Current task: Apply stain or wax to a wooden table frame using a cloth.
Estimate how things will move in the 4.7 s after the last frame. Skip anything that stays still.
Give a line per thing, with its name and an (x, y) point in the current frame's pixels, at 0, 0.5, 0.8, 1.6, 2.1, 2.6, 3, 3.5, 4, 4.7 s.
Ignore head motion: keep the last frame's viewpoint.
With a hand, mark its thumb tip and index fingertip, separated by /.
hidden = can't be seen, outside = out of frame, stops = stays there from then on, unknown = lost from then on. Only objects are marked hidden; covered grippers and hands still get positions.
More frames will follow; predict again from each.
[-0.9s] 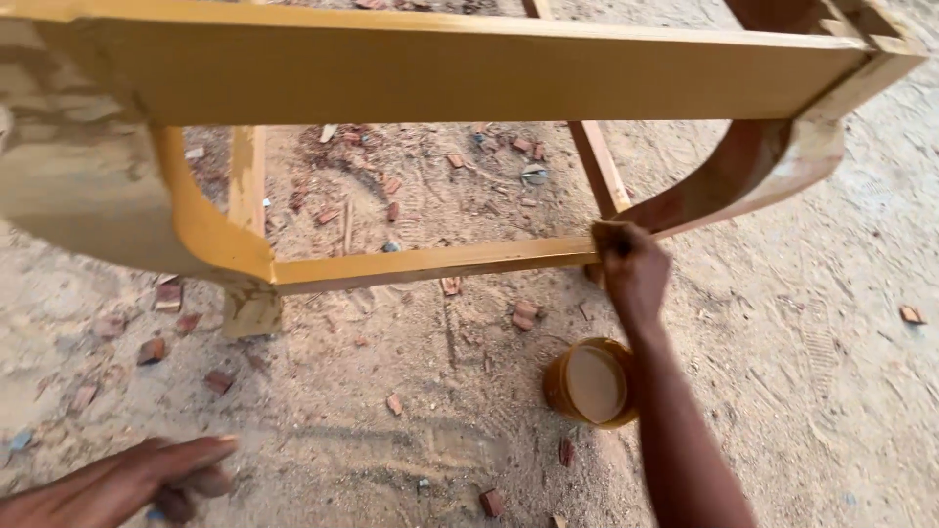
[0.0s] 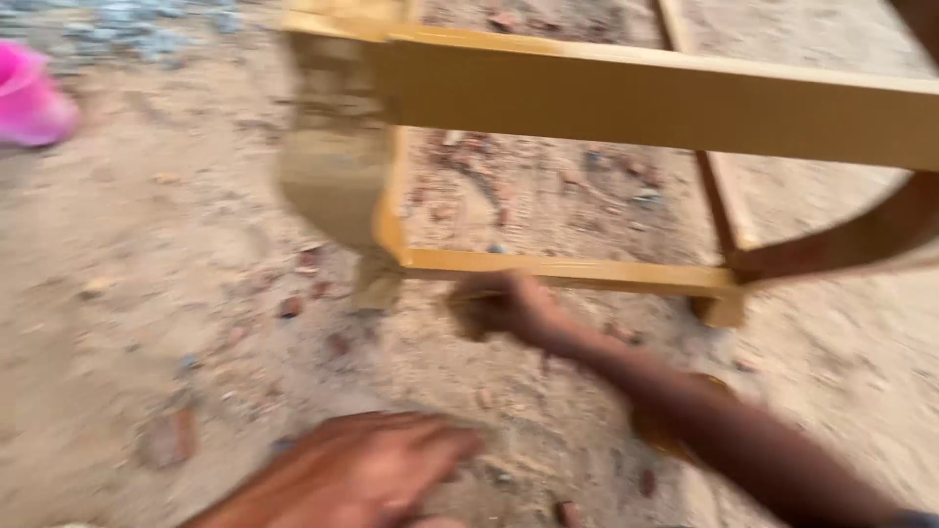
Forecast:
folded stain-soaked cloth: (467, 309) (494, 301) (443, 314) (433, 287) (487, 285) (550, 290) (451, 291) (384, 294) (460, 293) (485, 288)
left hand: (468, 515)/(469, 433) (529, 512)/(513, 493) (537, 527)/(532, 507) (542, 483)/(557, 446) (529, 505)/(549, 474) (519, 511)/(554, 469) (526, 515)/(543, 460) (521, 497)/(547, 460) (519, 500)/(551, 452) (521, 496)/(558, 458)
right hand: (467, 318)/(456, 300) (505, 303)/(506, 290) (445, 315)/(449, 301) (421, 289)/(422, 283) (489, 280)/(496, 286) (554, 277)/(547, 287) (457, 292)/(457, 292) (376, 299)/(378, 294) (458, 289)/(466, 295) (485, 286)/(496, 288)

